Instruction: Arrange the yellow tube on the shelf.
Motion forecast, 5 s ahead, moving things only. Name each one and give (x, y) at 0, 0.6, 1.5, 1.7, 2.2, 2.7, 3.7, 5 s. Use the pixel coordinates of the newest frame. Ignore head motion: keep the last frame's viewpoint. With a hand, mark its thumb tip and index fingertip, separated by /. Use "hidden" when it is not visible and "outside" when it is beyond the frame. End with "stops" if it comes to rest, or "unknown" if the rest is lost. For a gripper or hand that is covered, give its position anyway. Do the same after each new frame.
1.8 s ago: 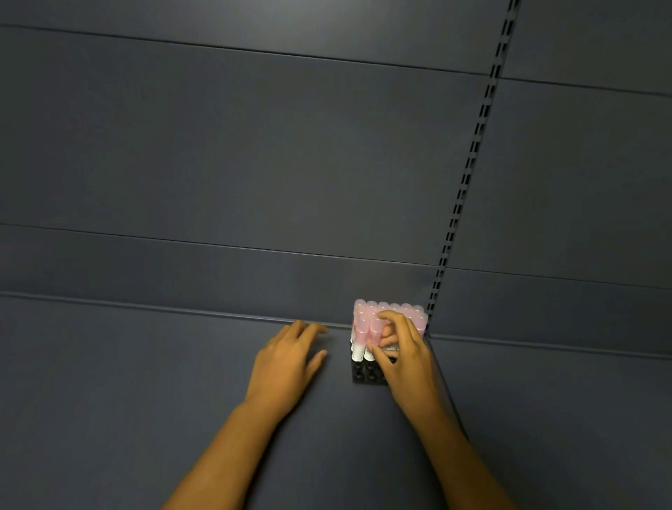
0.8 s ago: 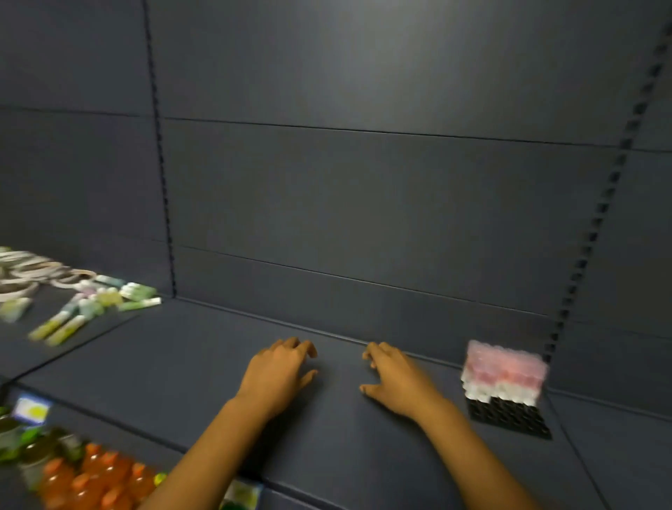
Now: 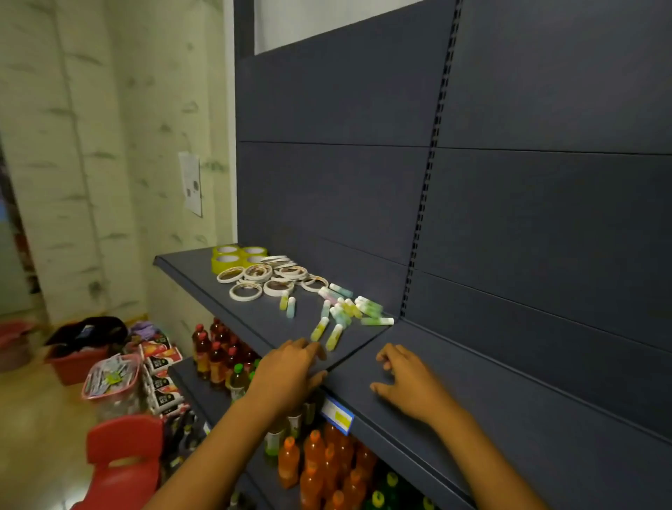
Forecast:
pink tube with white cap: (329, 295) (329, 295) (329, 295) (328, 296) (311, 263) (306, 259) (376, 266) outside
yellow tube with white cap: hidden (352, 308) (352, 308) (352, 308) (352, 308) (373, 306) (427, 300) outside
left hand: (330, 367)/(327, 348) (317, 303)/(317, 294) (327, 292)/(333, 292) (329, 290)/(331, 291) (313, 265)/(314, 261) (308, 260)/(309, 255) (377, 270)/(378, 266) outside
right hand: (370, 382)/(378, 359) (346, 313)/(352, 299) (354, 295)/(360, 287) (355, 295)/(360, 286) (346, 293)/(349, 289) (337, 295)/(346, 299) (417, 300)/(423, 299) outside

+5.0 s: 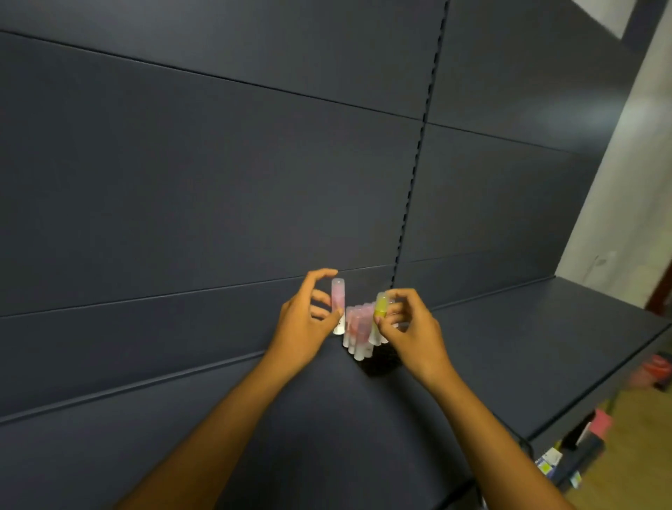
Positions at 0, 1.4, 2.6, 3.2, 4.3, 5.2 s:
pink tube with white cap: (338, 305) (391, 326) (388, 334) hidden hidden hidden
yellow tube with white cap: (379, 318) (391, 320) (385, 330) hidden hidden hidden
left hand: (340, 310)/(338, 276) (397, 327)/(384, 312) (361, 363)/(342, 353) (339, 366)/(318, 352) unknown
right hand: (379, 319)/(383, 300) (398, 319)/(404, 301) (391, 329)/(394, 313) (382, 324)/(379, 312) outside outside

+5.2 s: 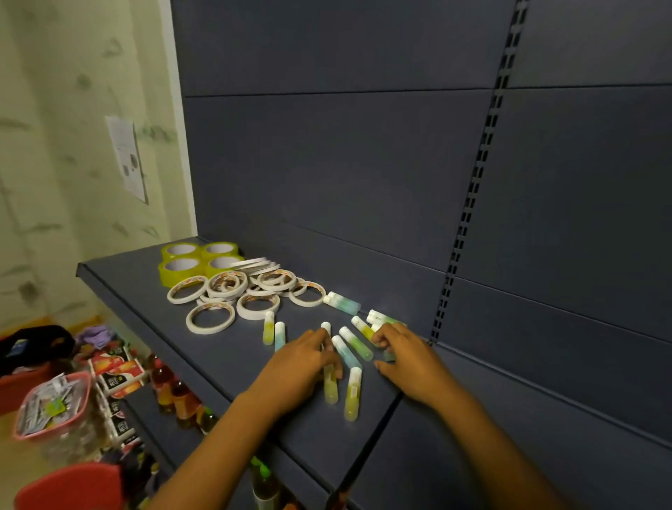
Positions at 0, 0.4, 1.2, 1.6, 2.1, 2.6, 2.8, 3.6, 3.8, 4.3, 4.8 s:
yellow tube with white cap: (331, 383) (319, 314) (342, 304) (577, 376) outside hidden hidden hidden hidden hidden hidden
yellow tube with white cap: (353, 393) (353, 393) (390, 343) outside hidden hidden hidden hidden hidden hidden hidden
left hand: (324, 366)/(343, 364) (317, 327)/(320, 313) (343, 316)/(343, 304) (580, 393)/(571, 377) outside unknown
right hand: (373, 361)/(374, 342) (368, 371)/(349, 360) (395, 362)/(395, 348) outside unknown

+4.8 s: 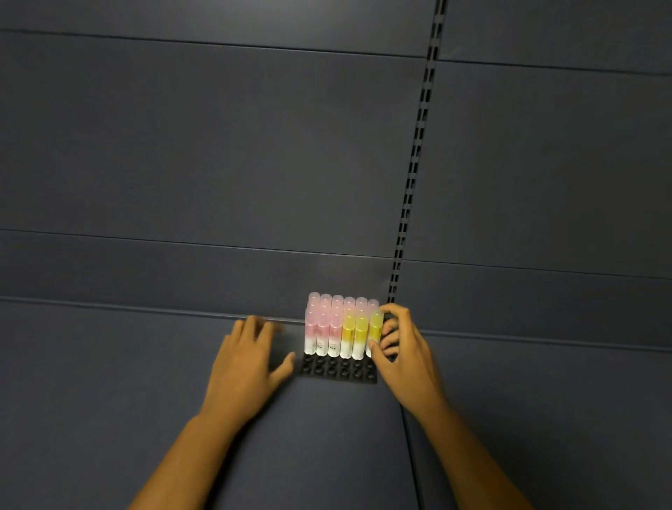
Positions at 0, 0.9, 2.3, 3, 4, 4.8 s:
left hand: (293, 353)/(279, 333) (282, 358)/(277, 340) outside outside outside outside
right hand: (370, 340)/(378, 311) (356, 332)/(357, 310) outside outside outside outside

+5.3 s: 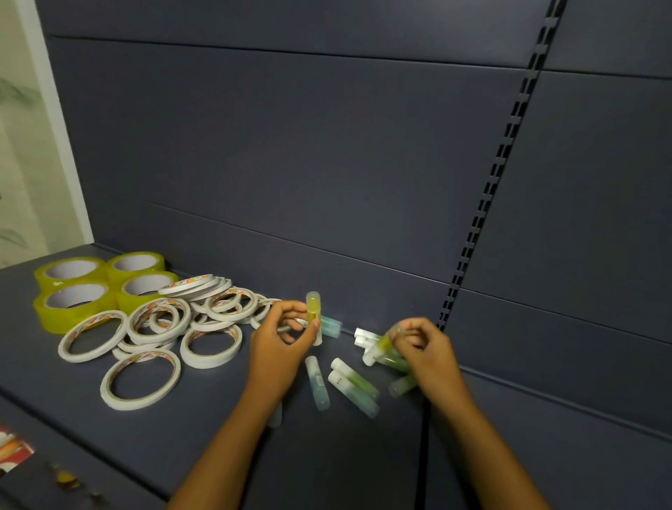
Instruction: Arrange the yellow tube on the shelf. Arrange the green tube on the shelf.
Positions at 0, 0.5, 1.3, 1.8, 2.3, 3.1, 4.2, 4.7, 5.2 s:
yellow tube with white cap: (314, 317) (410, 324) outside outside outside outside outside outside hidden
yellow tube with white cap: (380, 348) (494, 369) outside outside outside outside outside outside hidden
left hand: (315, 321)/(307, 307) (403, 327)/(397, 314) outside outside outside outside outside outside outside
right hand: (392, 334)/(395, 334) (518, 344)/(506, 339) outside outside outside outside outside outside outside

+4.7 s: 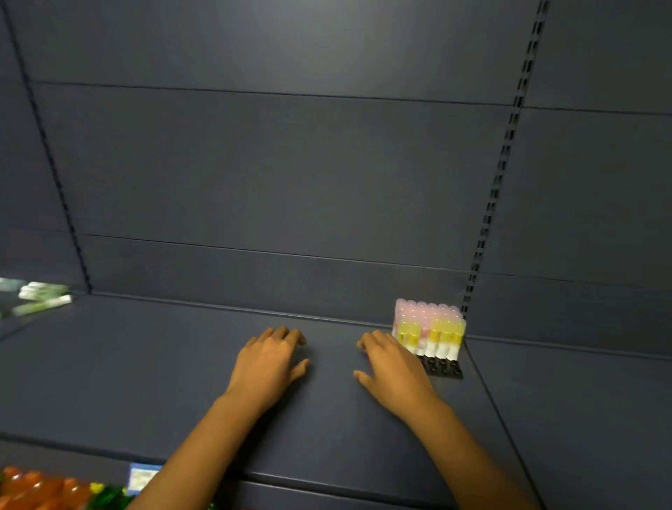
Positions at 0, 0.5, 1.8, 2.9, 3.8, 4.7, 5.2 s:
green tube with white cap: hidden outside outside outside (29, 259) (290, 308) (371, 292)
green tube with white cap: (42, 305) (42, 305) (42, 305) (34, 305) (86, 282) (335, 335) (420, 310)
left hand: (309, 359)/(302, 339) (8, 401)/(13, 373) outside outside (23, 268)/(17, 254) (283, 319)/(281, 302) (368, 300)/(369, 269)
right hand: (354, 366)/(361, 344) (119, 397)/(140, 351) (6, 314)/(19, 295) (38, 297)/(21, 292) (77, 289)/(80, 282) (329, 345)/(334, 340) (413, 318)/(423, 307)

